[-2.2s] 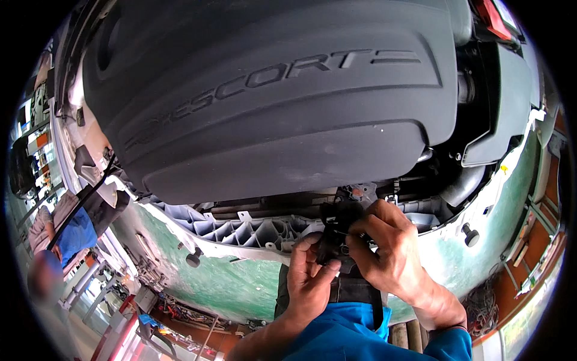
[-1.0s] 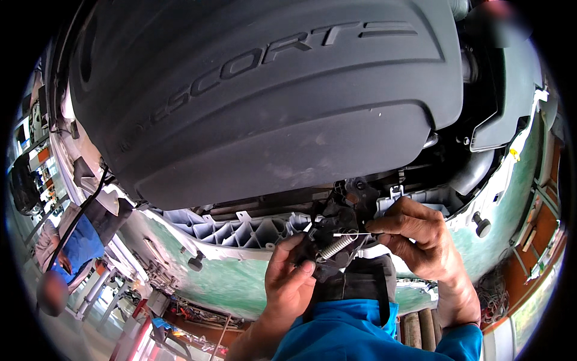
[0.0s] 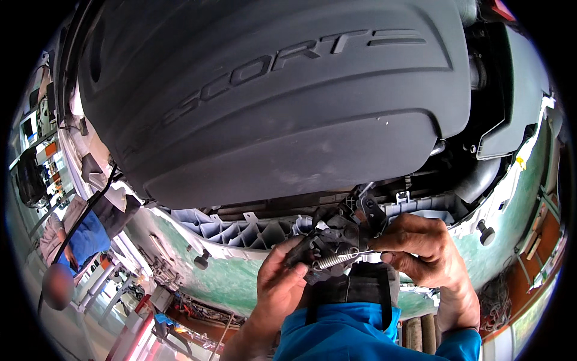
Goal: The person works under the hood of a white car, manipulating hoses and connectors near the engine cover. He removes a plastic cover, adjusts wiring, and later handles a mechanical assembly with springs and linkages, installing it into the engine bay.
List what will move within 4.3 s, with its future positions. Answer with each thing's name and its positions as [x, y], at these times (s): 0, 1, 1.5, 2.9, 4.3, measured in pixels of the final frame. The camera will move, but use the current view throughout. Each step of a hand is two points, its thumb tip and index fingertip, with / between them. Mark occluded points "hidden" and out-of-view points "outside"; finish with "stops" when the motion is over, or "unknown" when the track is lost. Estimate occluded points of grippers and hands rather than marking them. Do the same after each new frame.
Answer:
black metal hood latch with spring: [337, 241] [321, 249] [321, 249] [316, 250] [308, 249]
left hand: [300, 267]/[304, 237] [272, 261]/[286, 234] [274, 260]/[283, 233] [267, 262]/[276, 236] [271, 274]/[274, 250]
right hand: [382, 261]/[372, 246] [383, 261]/[373, 247] [384, 261]/[372, 247] [386, 259]/[383, 239] [389, 265]/[386, 246]

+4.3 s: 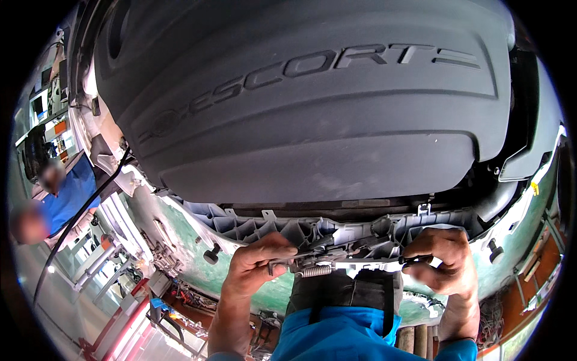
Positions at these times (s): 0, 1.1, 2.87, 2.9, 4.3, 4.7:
black metal hood latch with spring: [326, 253] [337, 262] [351, 262] [351, 262] [345, 254] [345, 256]
thin hood release cable: [397, 260] [382, 260] [394, 256] [394, 255] hidden hidden
left hand: [286, 276]/[292, 252] [300, 298]/[306, 283] [289, 271]/[296, 261] [290, 272]/[296, 259] [285, 258]/[286, 231] [285, 258]/[288, 234]
right hand: [405, 275]/[406, 256] [392, 275]/[388, 258] [409, 263]/[405, 249] [409, 263]/[404, 249] [392, 266]/[403, 244] [394, 260]/[402, 246]

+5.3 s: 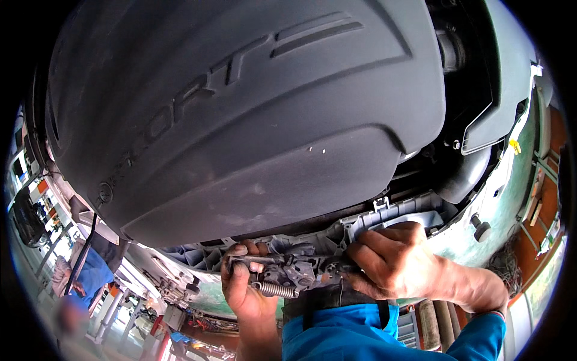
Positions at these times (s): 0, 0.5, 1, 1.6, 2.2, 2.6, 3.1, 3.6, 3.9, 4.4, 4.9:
black metal hood latch with spring: [296, 270] [297, 266] [297, 260] [297, 253] [301, 260] [297, 266] [300, 287] [300, 287] [296, 292] [302, 275] [298, 281]
thin hood release cable: hidden hidden hidden [346, 248] [366, 249] [359, 250] [351, 260] [348, 263] [349, 268] [342, 268] [346, 263]
left hand: [236, 268]/[238, 247] [226, 272]/[233, 257] [232, 260]/[237, 245] [246, 249]/[249, 217] [248, 260]/[241, 220] [267, 286]/[242, 247] [281, 316]/[252, 293] [284, 311]/[259, 295] [285, 306]/[258, 283] [277, 278]/[268, 230] [287, 294]/[261, 268]
right hand: [350, 271]/[364, 254] [349, 263]/[363, 245] [354, 265]/[364, 244] [353, 255]/[363, 235] [363, 278]/[364, 238] [364, 264]/[358, 241] [354, 257]/[359, 258] [347, 259]/[368, 263] [350, 271]/[362, 264] [343, 281]/[345, 268] [350, 276]/[346, 269]

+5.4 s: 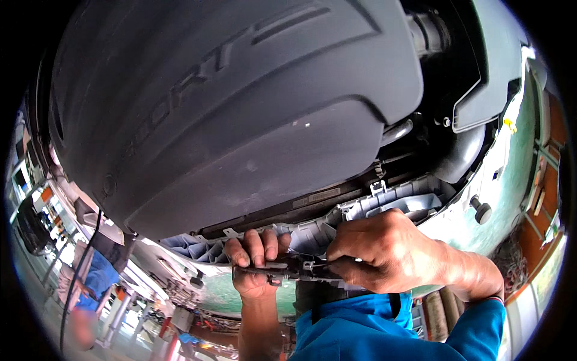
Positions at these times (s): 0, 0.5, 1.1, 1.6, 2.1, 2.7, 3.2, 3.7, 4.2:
black metal hood latch with spring: [293, 269] [289, 262] [266, 280] [296, 325] [279, 281] [298, 249] [266, 244] [282, 256] [284, 256]
thin hood release cable: [330, 262] [330, 256] [331, 248] hidden hidden hidden [341, 246] [340, 259] [332, 255]
left hand: [260, 285]/[241, 265] [238, 278]/[244, 276] [222, 283]/[229, 254] [297, 289]/[320, 237] [241, 332]/[249, 254] [259, 266]/[252, 250] [244, 258]/[239, 242] [244, 272]/[245, 259] [251, 282]/[255, 267]
right hand: [345, 269]/[344, 259] [337, 271]/[334, 259] [341, 258]/[336, 241] [313, 305]/[269, 311] [339, 276]/[333, 271] [359, 272]/[342, 257] [349, 256]/[345, 235] [353, 264]/[346, 253] [343, 262]/[352, 255]

